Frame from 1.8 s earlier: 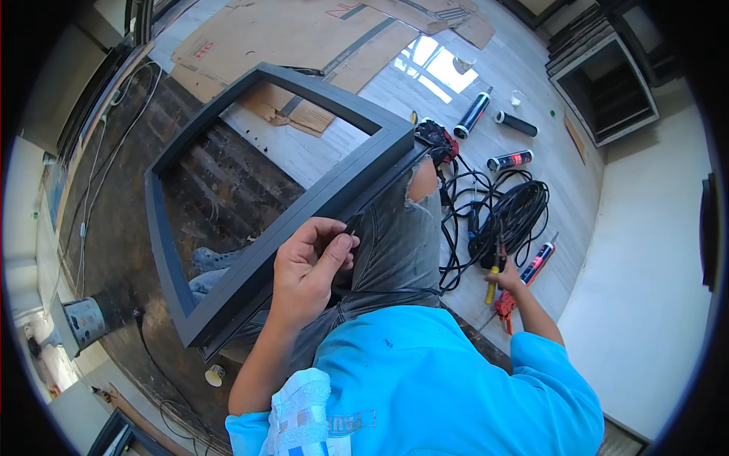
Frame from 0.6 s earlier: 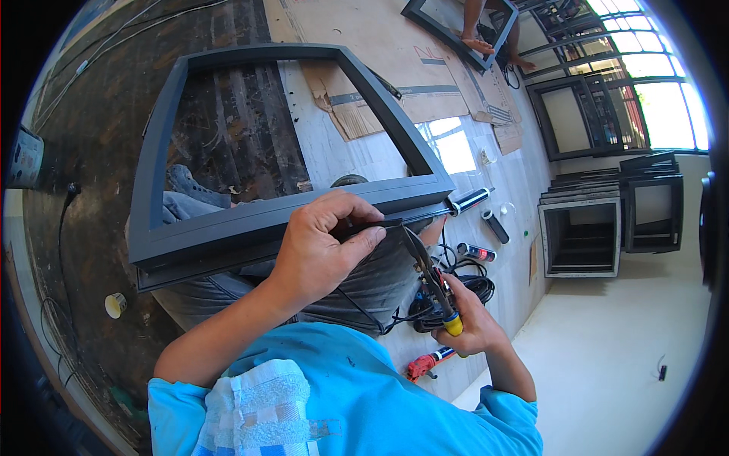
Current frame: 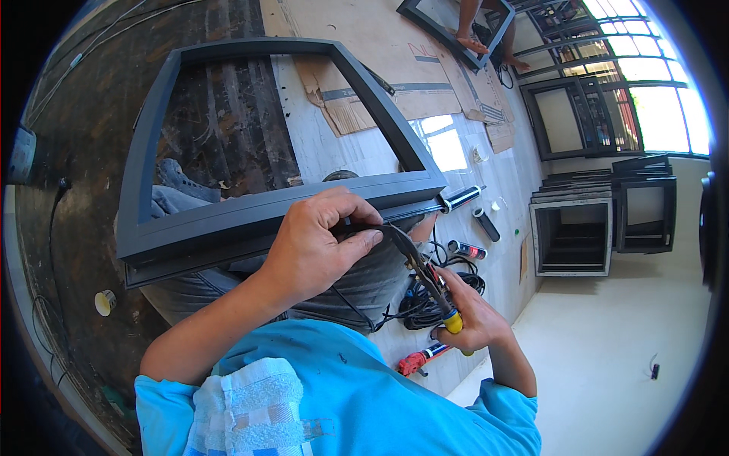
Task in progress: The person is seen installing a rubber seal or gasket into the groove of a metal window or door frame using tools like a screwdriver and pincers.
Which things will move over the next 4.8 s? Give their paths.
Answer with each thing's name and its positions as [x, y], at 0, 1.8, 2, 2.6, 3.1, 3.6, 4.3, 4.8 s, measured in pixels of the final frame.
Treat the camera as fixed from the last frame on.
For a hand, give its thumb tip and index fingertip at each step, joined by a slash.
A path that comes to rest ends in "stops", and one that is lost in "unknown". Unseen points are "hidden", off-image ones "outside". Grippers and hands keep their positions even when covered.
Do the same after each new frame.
dark grey metal window frame: [273, 154] [274, 159] [275, 156] [291, 152] [348, 156] [396, 168] [398, 162] [391, 162]
yellow-handled tin snips: [431, 282] [429, 285] [430, 281] [471, 269] [389, 340] [387, 331] stops
black rubber gasket strip: [344, 296] [345, 301] [346, 297] [350, 295] [386, 298] [403, 297] [404, 290] [398, 292]
left hand: [376, 238]/[376, 225] [374, 248]/[376, 234] [373, 244]/[374, 230] [378, 244]/[377, 230] [418, 218]/[423, 211] [414, 196]/[423, 187] [425, 206]/[431, 198] [422, 205]/[427, 199]
right hand: [440, 335]/[432, 268] [438, 334]/[430, 274] [440, 331]/[431, 271] [444, 301]/[461, 267] [370, 352]/[404, 334] [420, 265]/[423, 265] [413, 288]/[409, 286] [412, 268]/[401, 269]

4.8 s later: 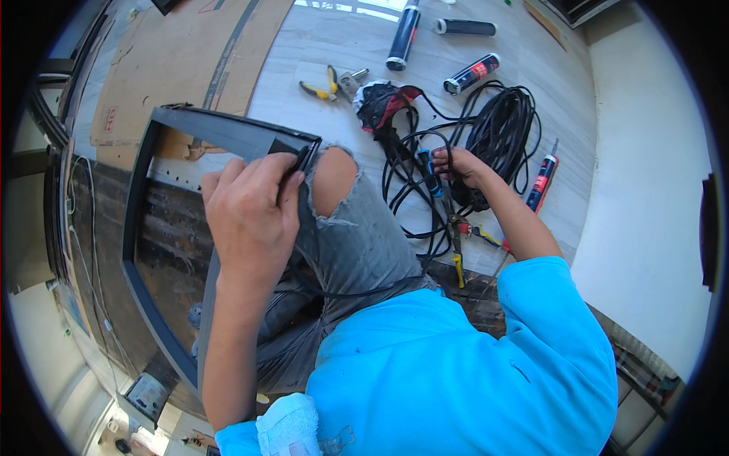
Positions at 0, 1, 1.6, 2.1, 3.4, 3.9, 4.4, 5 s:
dark grey metal window frame: [203, 226] [206, 240] [202, 242] [201, 246] [201, 246] [199, 249] stops
blue and black screwdriver: [434, 182] [436, 76] [269, 123] [259, 134] [236, 145] [223, 154] [235, 150] [238, 154]
black rubber gasket strip: [353, 295] [348, 294] [339, 297] [337, 298] [338, 296] [339, 296] [338, 295] [331, 301]
left hand: [295, 175]/[290, 163] [307, 165]/[307, 154] [294, 185]/[296, 189] [296, 186]/[300, 179] [294, 189]/[293, 176] [290, 184]/[290, 173] [291, 179]/[287, 169] [294, 205]/[288, 203]
right hand: [432, 150]/[427, 156] [455, 61]/[453, 42] [293, 112]/[283, 70] [284, 122]/[271, 74] [261, 126]/[257, 93] [264, 131]/[263, 102] [261, 116]/[255, 85] [285, 150]/[268, 108]

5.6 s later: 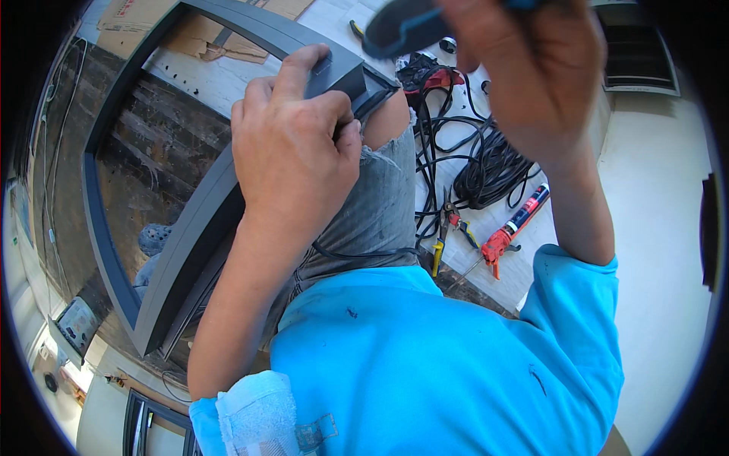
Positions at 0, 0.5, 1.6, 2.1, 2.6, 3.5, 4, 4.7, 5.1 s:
blue and black screwdriver: [444, 14] [397, 38] [454, 22] [404, 38] [398, 43] [411, 42] [418, 48] [401, 50] [389, 57]
left hand: [340, 127]/[335, 118] [337, 122]/[334, 113] [334, 123]/[329, 123] [340, 123]/[335, 123] [335, 123]/[331, 116] [339, 119]/[344, 106] [337, 122]/[346, 116] [334, 121]/[335, 113] [320, 127]/[318, 116]
right hand: outside [388, 57]/[384, 17] unknown

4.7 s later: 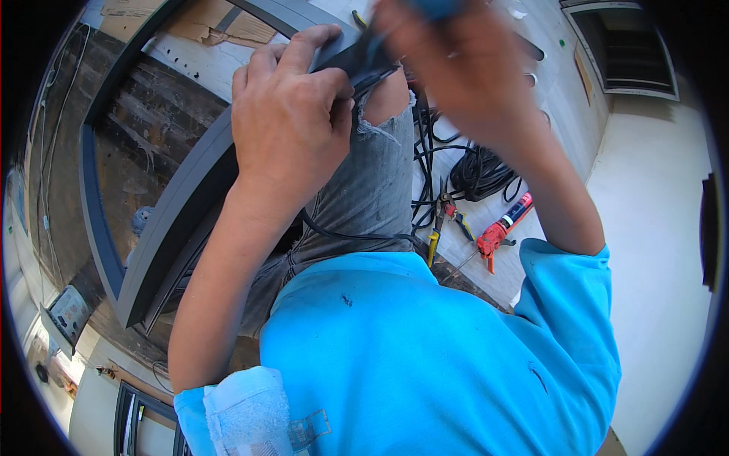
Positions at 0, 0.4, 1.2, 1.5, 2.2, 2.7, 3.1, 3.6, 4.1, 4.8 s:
dark grey metal window frame: [191, 131] [194, 133] [185, 130] [186, 130] [179, 127] [169, 130] [169, 133] [158, 133] [154, 140] [154, 143]
blue and black screwdriver: [399, 25] [386, 28] [363, 47] [360, 31] [347, 39] [338, 43] [322, 40] [311, 35] [295, 56] [298, 52]
black rubber gasket strip: [339, 236] [334, 236] [330, 232] [332, 233] [325, 231] [322, 231] [321, 232] [317, 228] stops
left hand: [331, 100]/[332, 92] [316, 106]/[315, 95] [311, 109]/[309, 100] [311, 108]/[307, 98] [289, 127]/[282, 121] [288, 123]/[279, 124] [282, 126]/[276, 128] [272, 142]/[265, 132] [275, 135]/[270, 127] [275, 126]/[275, 121]
right hand: [405, 4]/outside outside [378, 13]/outside [354, 49]/[362, 24] [403, 14]/outside [316, 53]/outside outside outside outside [268, 39]/outside

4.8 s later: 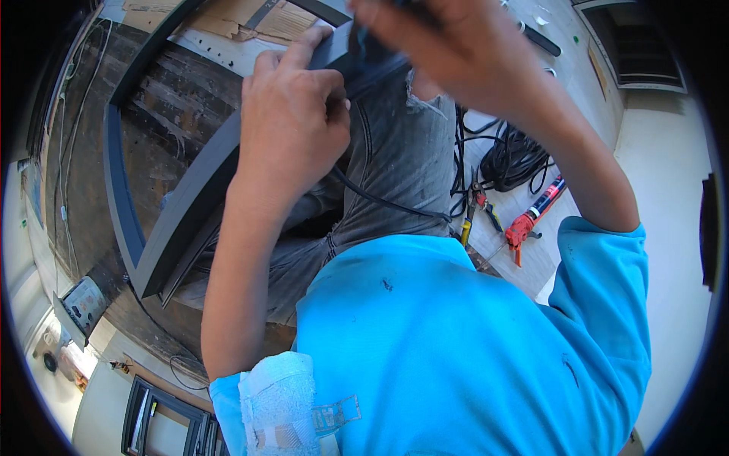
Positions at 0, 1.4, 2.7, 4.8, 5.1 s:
dark grey metal window frame: [203, 108] [253, 79] [246, 75] [219, 102] [214, 101]
blue and black screwdriver: [376, 23] [457, 37] [498, 72] hidden [440, 72]
black rubber gasket strip: [367, 196] [406, 202] [375, 196] [315, 164] [365, 358]
left hand: [330, 99]/[331, 95] [386, 69]/[380, 52] [351, 152]/[321, 134] [322, 104]/[319, 90] [306, 133]/[304, 106]
right hand: [353, 6]/outside [440, 9]/[445, 13] [486, 51]/[469, 39] unknown

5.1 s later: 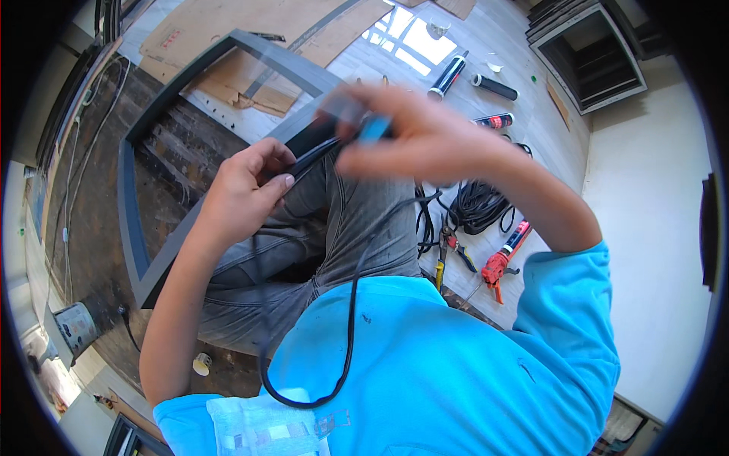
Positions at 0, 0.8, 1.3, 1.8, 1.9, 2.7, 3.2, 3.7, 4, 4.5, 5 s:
dark grey metal window frame: [222, 154] [224, 166] [234, 168] [236, 163] [239, 165] [237, 162] [232, 163] [221, 171] [217, 176] [216, 174] [210, 179]
blue and black screwdriver: [370, 128] [405, 91] [361, 78] [343, 97] [334, 102] [324, 115] [316, 118] [309, 121] [294, 128] [286, 123] [296, 135]
black rubber gasket strip: [342, 370] [325, 359] [325, 353] [322, 345] [322, 348] [319, 334] [319, 339] [315, 337] [313, 339] [310, 330] [296, 334]
left hand: [289, 183]/[287, 162] [314, 159]/[316, 152] [319, 160]/[320, 159] [314, 161]/[315, 159] [314, 164]/[315, 161] [305, 166]/[305, 165] [303, 171]/[302, 170] [295, 175]/[294, 170] [292, 179]/[292, 177] [285, 182]/[284, 184] [277, 191]/[273, 192]
right hand: [353, 163]/[334, 123] [392, 100]/[385, 75] [360, 51]/[358, 30] [334, 72]/[334, 48] [338, 80]/[335, 62] [319, 90]/[314, 67] [314, 107]/[310, 82] [308, 88]/[302, 65] [291, 81]/[287, 51] [289, 112]/[280, 83] [282, 120]/[272, 97]

